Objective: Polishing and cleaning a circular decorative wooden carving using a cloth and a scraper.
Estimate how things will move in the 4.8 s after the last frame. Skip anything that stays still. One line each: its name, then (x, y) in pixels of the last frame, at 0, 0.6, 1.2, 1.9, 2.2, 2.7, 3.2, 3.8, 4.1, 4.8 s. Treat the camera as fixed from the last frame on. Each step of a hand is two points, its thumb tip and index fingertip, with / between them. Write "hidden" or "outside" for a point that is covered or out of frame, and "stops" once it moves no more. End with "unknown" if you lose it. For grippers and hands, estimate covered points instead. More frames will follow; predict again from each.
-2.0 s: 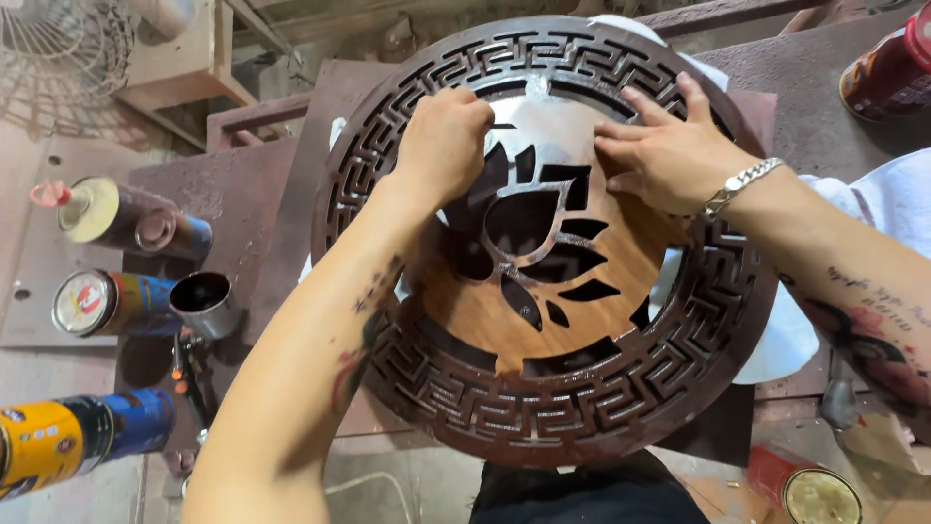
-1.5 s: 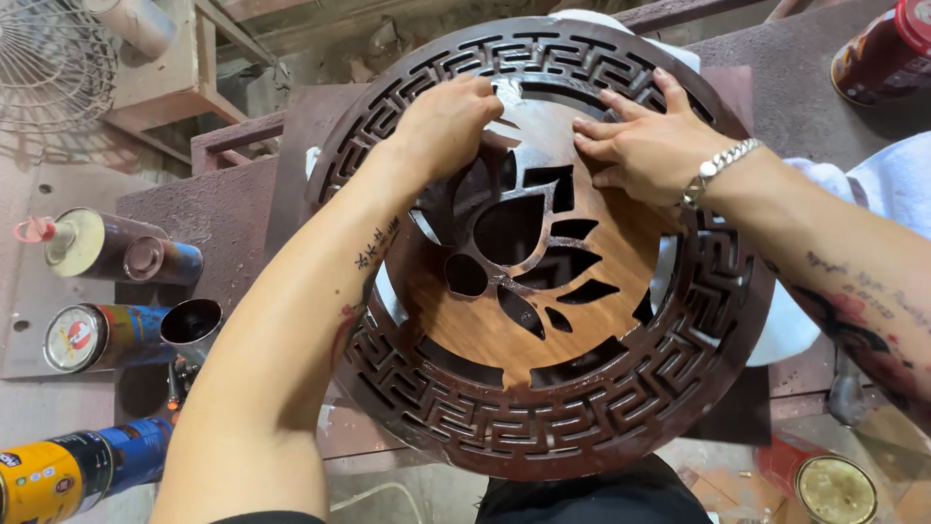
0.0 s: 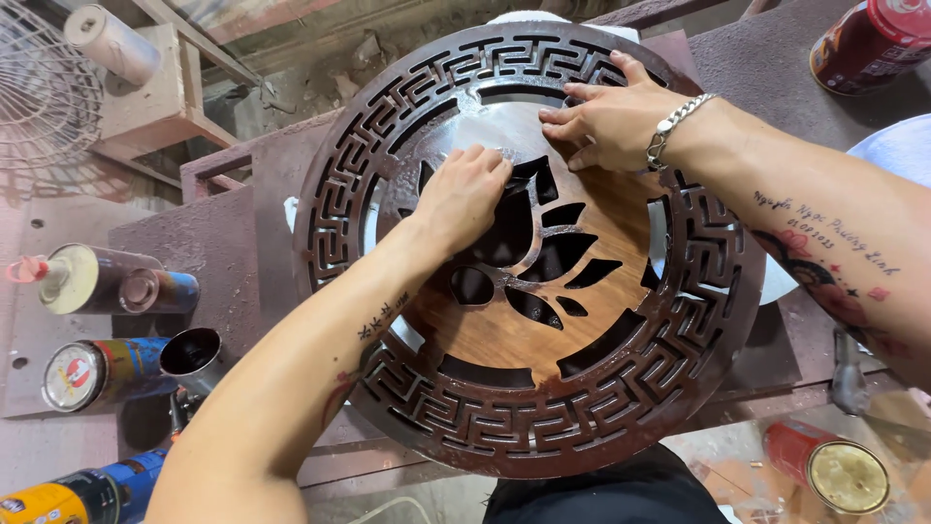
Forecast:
round wooden lotus carving: (527, 247) (527, 247) (523, 241) (529, 242) (539, 237) (556, 219) stops
flat metal scraper blade: hidden hidden hidden hidden hidden (540, 278) (735, 350) (926, 331) outside outside
brown-stained white rag: hidden hidden hidden hidden hidden (827, 161) (827, 161) (811, 178) outside outside
left hand: (492, 188)/(500, 171) (489, 141)/(490, 135) (485, 178)/(490, 164) (475, 203)/(490, 185) (481, 185)/(495, 172) (520, 256)/(526, 245) (713, 322)/(727, 331) outside outside outside
right hand: (572, 169)/(550, 139) (573, 169)/(548, 139) (570, 164)/(547, 130) (574, 162)/(552, 128) (587, 156)/(554, 123) (619, 224)/(598, 206) (893, 304)/(863, 282) (864, 214)/(869, 222) outside outside

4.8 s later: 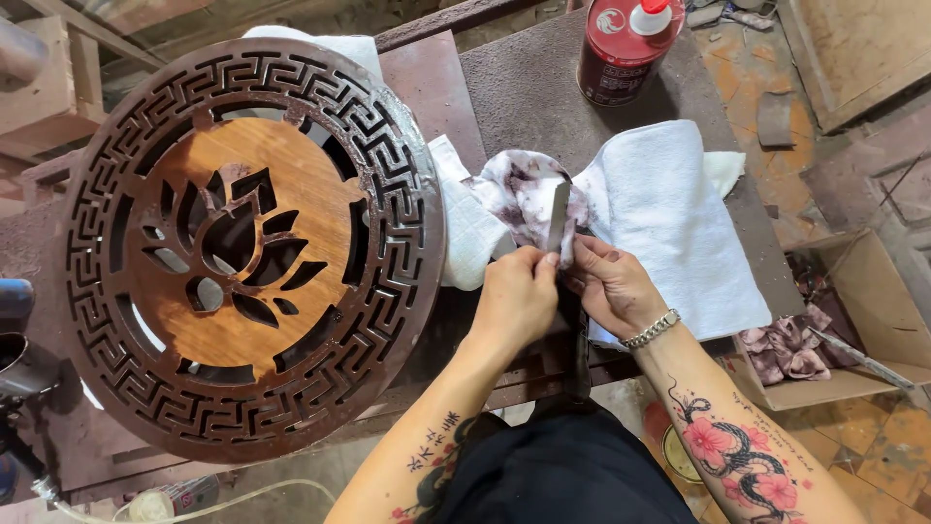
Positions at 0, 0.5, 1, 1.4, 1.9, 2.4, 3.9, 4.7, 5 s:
round wooden lotus carving: (250, 247) (250, 247) (250, 247) (250, 247) (250, 247) (250, 247) (254, 235) (195, 227) (195, 227)
flat metal scraper blade: (557, 221) (553, 249) (539, 238) (545, 276) (399, 336) hidden (49, 214) outside outside
brown-stained white rag: (527, 196) (534, 190) (524, 194) (530, 189) (480, 214) (301, 256) hidden (539, 167) (538, 179)
dark brown square board: (429, 95) (429, 95) (429, 95) (429, 95) (429, 95) (429, 95) (141, 442) (152, 438) (152, 438)
left hand: (550, 257)/(555, 270) (548, 284)/(556, 296) (537, 275)/(545, 286) (546, 320)/(554, 328) (376, 383)/(375, 415) (229, 450)/(267, 433) (26, 236)/(31, 219) outside outside
right hand: (570, 239)/(563, 239) (572, 220)/(572, 233) (552, 227)/(555, 205) (571, 183)/(591, 177) (508, 245)/(498, 212) (249, 390)/(255, 390) (332, 188)/(321, 155) (539, 160)/(559, 128) (545, 152)/(549, 142)

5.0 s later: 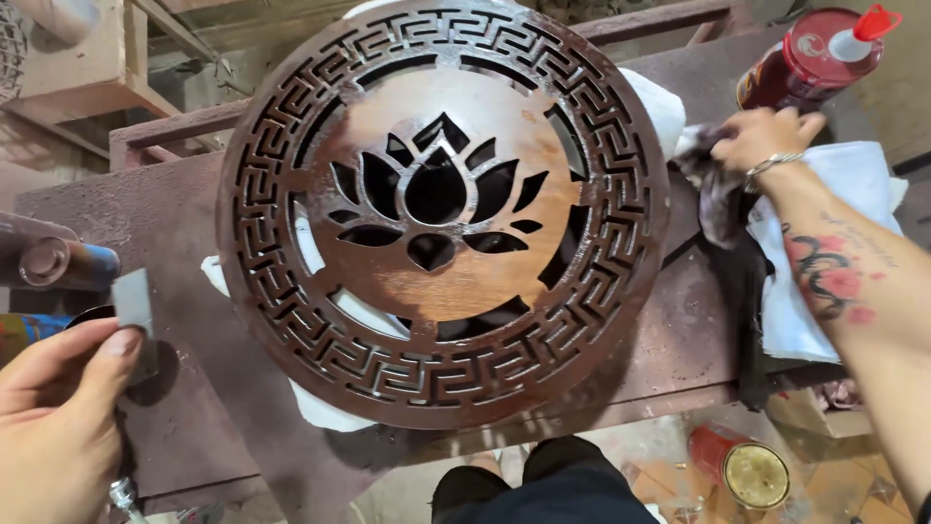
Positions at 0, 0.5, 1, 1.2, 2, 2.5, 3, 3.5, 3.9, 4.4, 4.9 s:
round wooden lotus carving: (442, 201) (442, 201) (442, 201) (442, 201) (452, 197) (473, 211) (441, 215) (395, 247) (406, 223) (318, 212) hidden
flat metal scraper blade: (135, 317) (145, 322) (134, 361) (148, 337) (173, 333) (109, 409) outside hidden hidden hidden hidden
brown-stained white rag: (716, 178) (725, 166) (775, 130) (724, 139) (674, 232) hidden hidden hidden hidden hidden hidden
spray gun with metal cup: (122, 488) (122, 488) (122, 488) (122, 488) (122, 488) (122, 488) (122, 488) (112, 405) (55, 468) outside outside
dark brown square board: (327, 448) (327, 448) (327, 448) (327, 448) (327, 448) (303, 435) (251, 446) (175, 479) (215, 443) (234, 380) (568, 384)
left hand: (125, 342)/(116, 328) (147, 360)/(121, 344) (135, 394)/(114, 380) (148, 369)/(128, 356) (164, 373)/(155, 350) (89, 448)/(89, 426) outside (168, 450)/(168, 442) (151, 502)/(144, 497) outside outside
right hand: (728, 150)/(726, 142) (759, 143)/(761, 120) (789, 101)/(813, 99) (756, 114)/(777, 116) (473, 424)/(468, 371) outside outside outside/(250, 517) (313, 520)/(285, 490) (316, 442)/(311, 423) outside

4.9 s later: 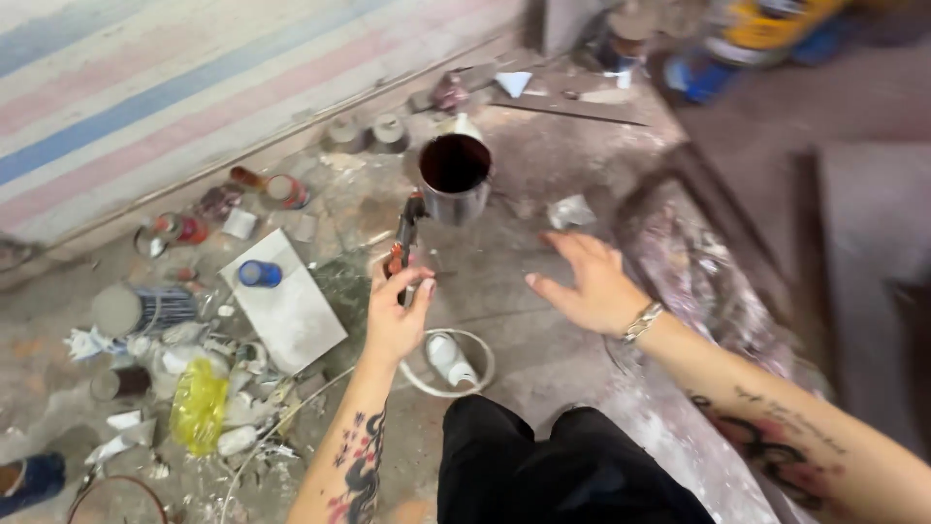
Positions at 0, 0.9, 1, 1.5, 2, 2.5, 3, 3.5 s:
flat metal scraper blade: hidden hidden hidden hidden (521, 367) outside outside outside
spray gun with metal cup: (436, 201) (325, 187) (334, 190) (385, 195) (385, 195) (385, 195) hidden hidden
left hand: (434, 283)/(435, 275) (353, 220)/(349, 219) (361, 230)/(362, 224) (404, 255)/(407, 250) (506, 374)/(510, 366) outside outside outside
right hand: (534, 285)/(544, 237) (525, 248)/(534, 230) (535, 263)/(539, 243) (545, 304)/(556, 282) outside outside outside outside

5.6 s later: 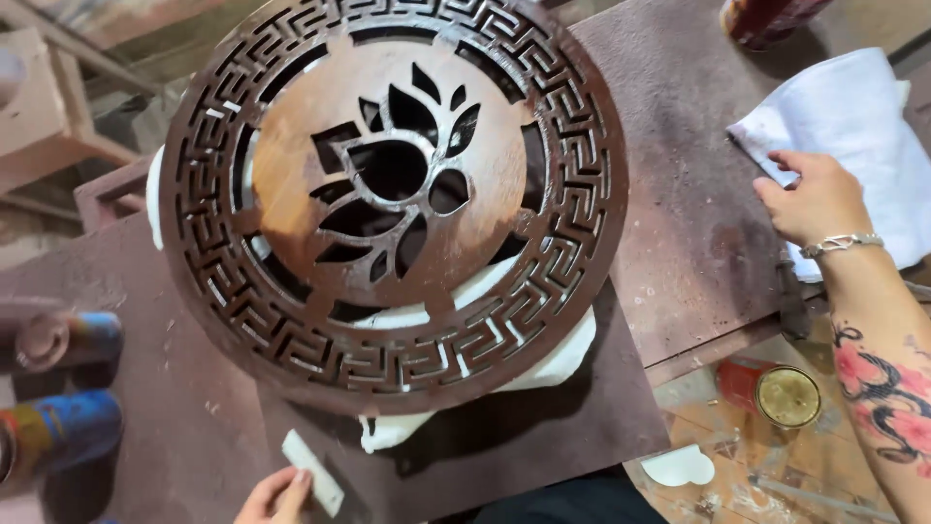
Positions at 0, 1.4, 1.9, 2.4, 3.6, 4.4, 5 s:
flat metal scraper blade: (313, 472) hidden (305, 462) (260, 466) (274, 455) (279, 449) (211, 421)
brown-stained white rag: hidden outside (705, 54) (446, 190) (407, 219) (360, 210) (257, 304)
right hand: (768, 186)/(776, 162) outside outside (376, 104)/(371, 91) (326, 189)/(335, 191) (325, 218)/(332, 225) (275, 262)/(227, 204)

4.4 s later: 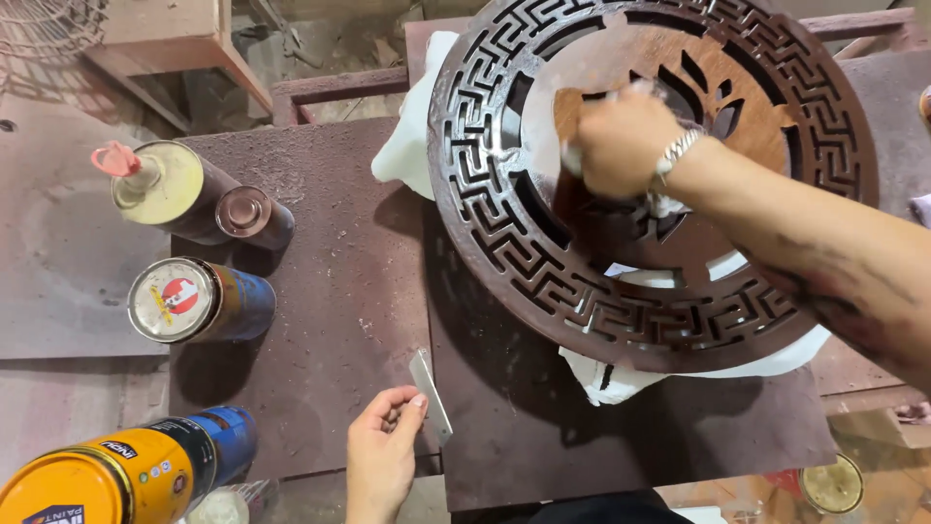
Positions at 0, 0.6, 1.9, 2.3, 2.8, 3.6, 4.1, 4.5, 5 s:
flat metal scraper blade: (431, 396) (368, 349) (368, 349) (368, 349) (368, 349) (368, 349) (368, 349) hidden hidden
brown-stained white rag: (640, 175) (635, 243) (890, 368) (927, 328) outside outside outside (892, 347) (827, 423)
left hand: (415, 408)/(417, 402) (410, 338)/(403, 311) (825, 456)/(839, 366) outside outside unknown
right hand: (597, 173)/(589, 183) (711, 202)/(674, 126) outside outside outside outside outside outside (911, 282)/(849, 250)

